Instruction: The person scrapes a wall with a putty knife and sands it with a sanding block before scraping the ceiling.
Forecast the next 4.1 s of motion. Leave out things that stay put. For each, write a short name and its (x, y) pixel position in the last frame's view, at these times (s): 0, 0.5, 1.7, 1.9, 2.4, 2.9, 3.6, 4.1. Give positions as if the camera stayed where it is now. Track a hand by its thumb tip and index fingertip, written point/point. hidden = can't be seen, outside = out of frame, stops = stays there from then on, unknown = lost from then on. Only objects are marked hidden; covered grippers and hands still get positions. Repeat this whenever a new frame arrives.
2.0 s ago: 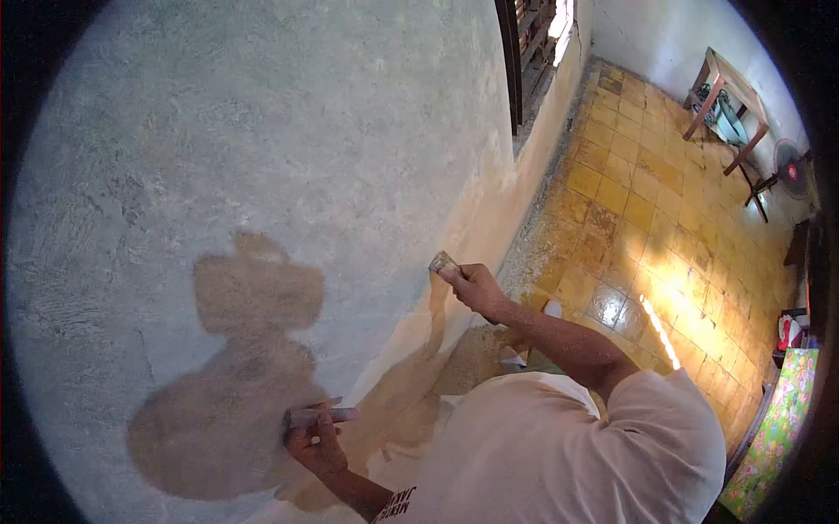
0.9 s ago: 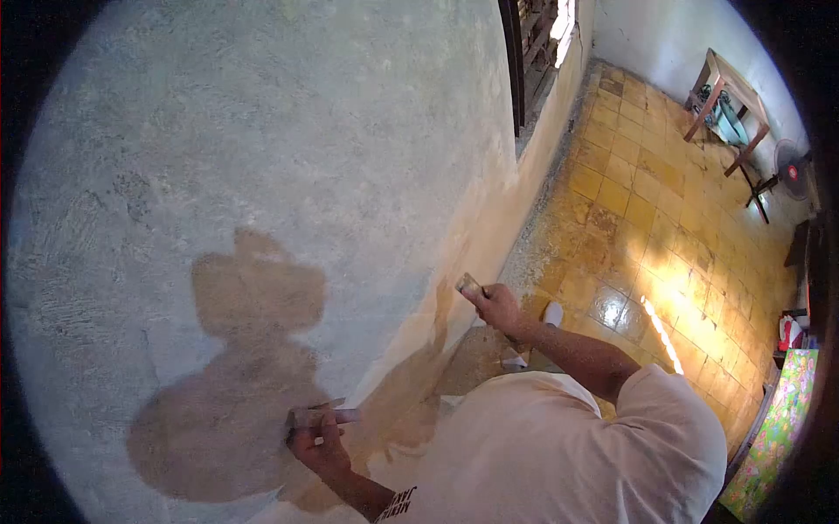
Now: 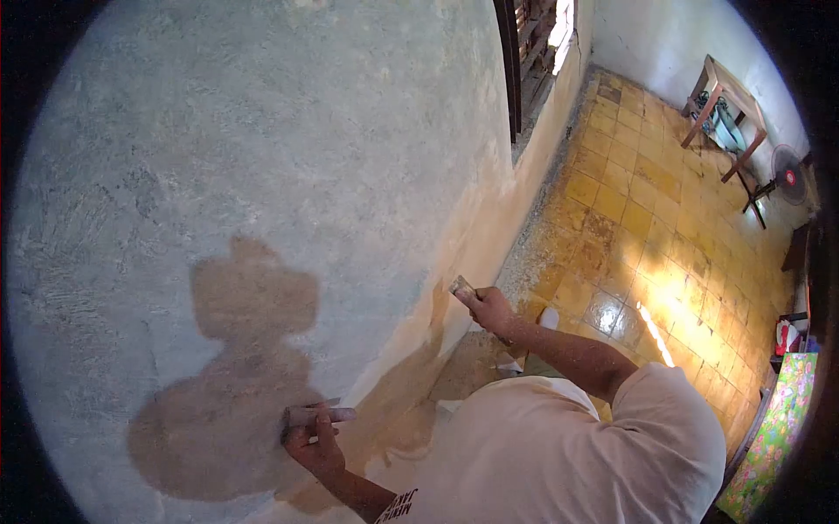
putty knife with black and yellow handle: (473, 301) (465, 305) (451, 288) (471, 310) (461, 308) (490, 348) (521, 345) (497, 330)
grey-brown sanding block: (320, 415) (320, 415) (320, 415) (320, 416) (320, 416) (320, 418) (276, 485) (258, 463)
left hand: (320, 413)/(320, 409) (319, 408)/(321, 408) (320, 409)/(322, 408) (321, 409)/(323, 409) (321, 410)/(320, 411) (321, 413)/(320, 412) (282, 484)/(272, 462) (268, 471)/(253, 439)
right hand: (459, 293)/(476, 314) (449, 298)/(464, 315) (435, 282)/(455, 301) (451, 299)/(469, 319) (444, 303)/(465, 320) (483, 333)/(483, 345) (516, 340)/(514, 347) (487, 321)/(490, 334)

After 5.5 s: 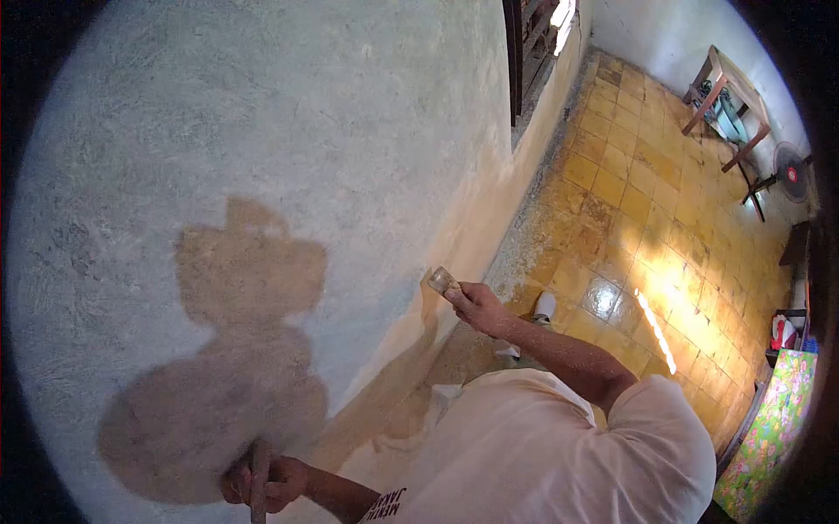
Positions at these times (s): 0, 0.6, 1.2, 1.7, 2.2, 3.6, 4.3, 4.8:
putty knife with black and yellow handle: (455, 293) (476, 305) (445, 289) (450, 289) (451, 287) (462, 286) (455, 299) (450, 291)
left hand: (264, 490)/(239, 469) (264, 489)/(237, 466) (267, 491)/(242, 465) (264, 486)/(241, 464) (264, 488)/(244, 462) (267, 487)/(243, 463) (264, 486)/(240, 463) (266, 490)/(251, 457)
right hand: (449, 291)/(460, 310) (467, 301)/(475, 315) (437, 284)/(449, 300) (443, 284)/(454, 304) (446, 285)/(453, 303) (453, 282)/(466, 302) (439, 290)/(455, 312) (440, 284)/(457, 304)

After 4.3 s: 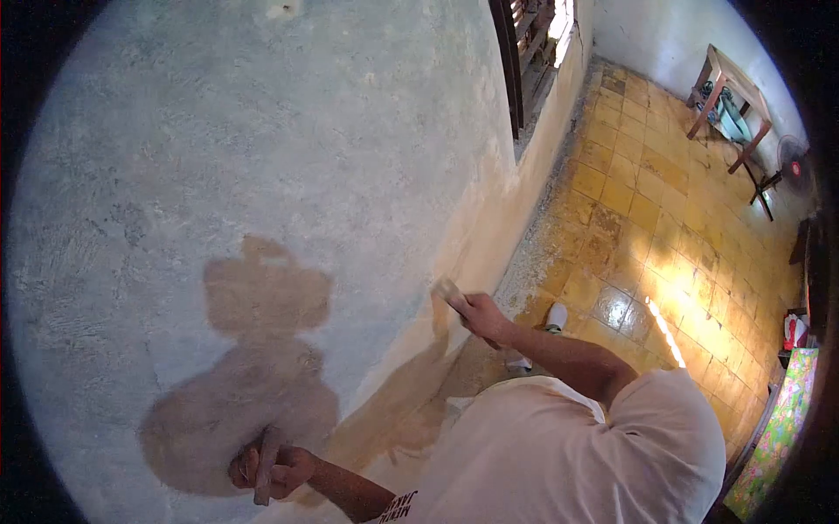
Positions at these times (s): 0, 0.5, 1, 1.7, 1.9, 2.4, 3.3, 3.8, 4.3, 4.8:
putty knife with black and yellow handle: (461, 304) (457, 297) (452, 299) (476, 313) (457, 298) (457, 296) (458, 296) (452, 287) (464, 291) (461, 291)
right hand: (446, 296)/(461, 317) (447, 290)/(464, 309) (442, 286)/(454, 309) (463, 298)/(477, 323) (442, 282)/(457, 307) (446, 283)/(461, 308) (447, 281)/(461, 308) (440, 265)/(450, 296) (451, 274)/(467, 302) (449, 277)/(464, 302)

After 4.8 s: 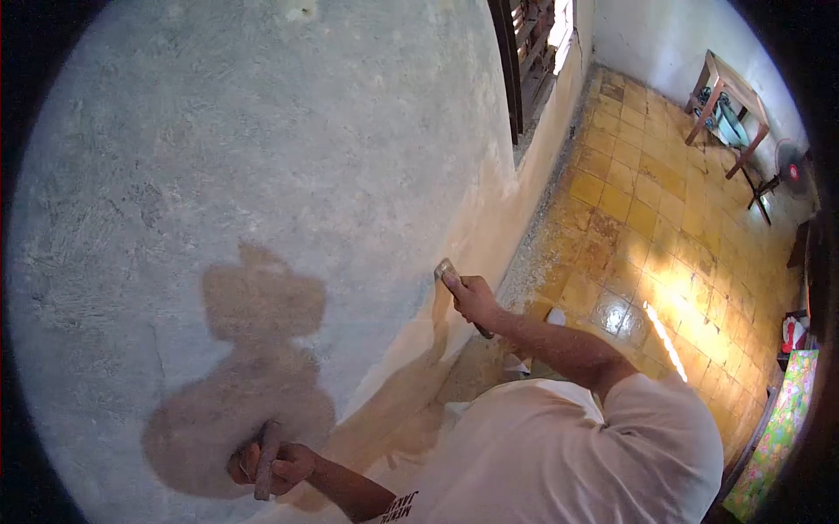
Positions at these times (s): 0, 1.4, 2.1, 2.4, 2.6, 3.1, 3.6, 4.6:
putty knife with black and yellow handle: (460, 293) (468, 302) (469, 293) (457, 292) (472, 303) (481, 308) (479, 316) (459, 284)
right hand: (449, 279)/(463, 304) (455, 291)/(472, 317) (455, 273)/(469, 305) (445, 271)/(459, 303) (460, 288)/(475, 316) (467, 289)/(482, 318) (465, 303)/(480, 327) (448, 273)/(461, 297)

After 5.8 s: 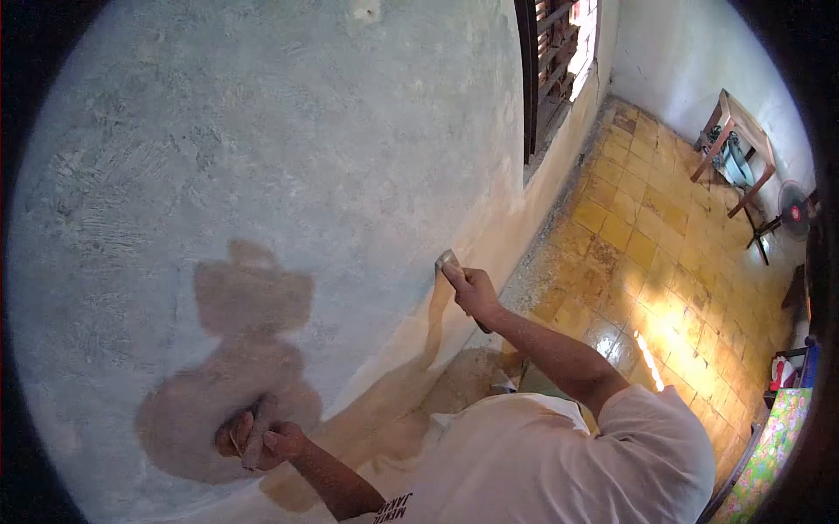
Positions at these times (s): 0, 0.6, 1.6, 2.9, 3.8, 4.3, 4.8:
putty knife with black and yellow handle: (459, 284) (464, 290) (456, 281) (473, 330) stops
grey-brown sanding block: (260, 432) (258, 431) (259, 432) (306, 463) outside outside (345, 523)
left hand: (265, 438)/(245, 418) (263, 436)/(244, 412) (256, 442)/(243, 417) (305, 476)/(293, 452) outside/(384, 517) outside/(364, 517) outside/(334, 514)
right hand: (448, 268)/(454, 294) (451, 277)/(466, 298) (446, 270)/(463, 294) (459, 321)/(473, 338) (457, 324)/(469, 328) stops

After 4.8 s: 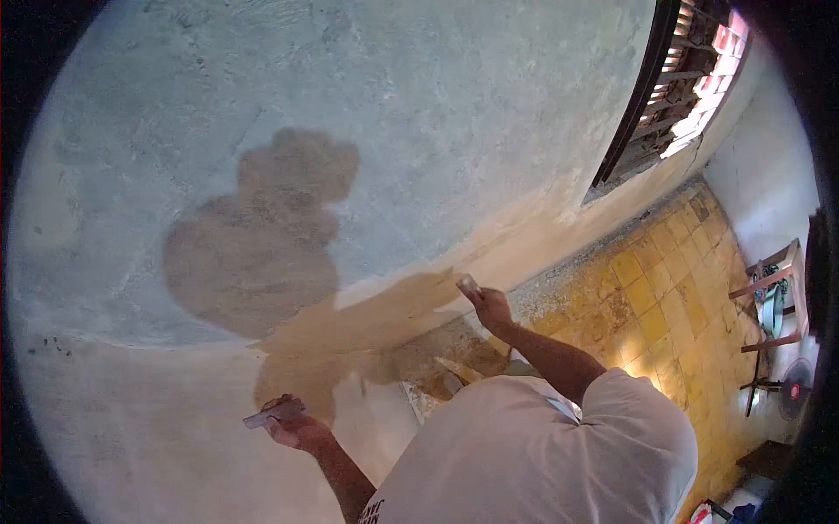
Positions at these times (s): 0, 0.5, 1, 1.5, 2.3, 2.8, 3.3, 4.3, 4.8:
putty knife with black and yellow handle: (477, 296) (474, 288) (473, 282) (468, 333) (484, 334) (496, 320) (475, 279) (472, 270) (471, 270)
grey-brown sanding block: (274, 414) (265, 404) (257, 395) (250, 384) (254, 233) (268, 220) (295, 210) (293, 203) (241, 219)
left hand: (265, 420)/(269, 402) (258, 412)/(260, 392) (249, 403)/(254, 385) (242, 389)/(249, 374) (247, 247)/(260, 198) (238, 251)/(247, 194) (267, 247)/(272, 205) (265, 230)/(266, 198) (204, 258)/(198, 231)
right hand: (468, 285)/(478, 297) (464, 279)/(476, 293) (460, 269)/(475, 286) (455, 311)/(467, 334) (493, 337)/(481, 337) (488, 327)/(486, 327) (471, 276)/(465, 287) (470, 265)/(466, 278) (467, 264)/(462, 273)

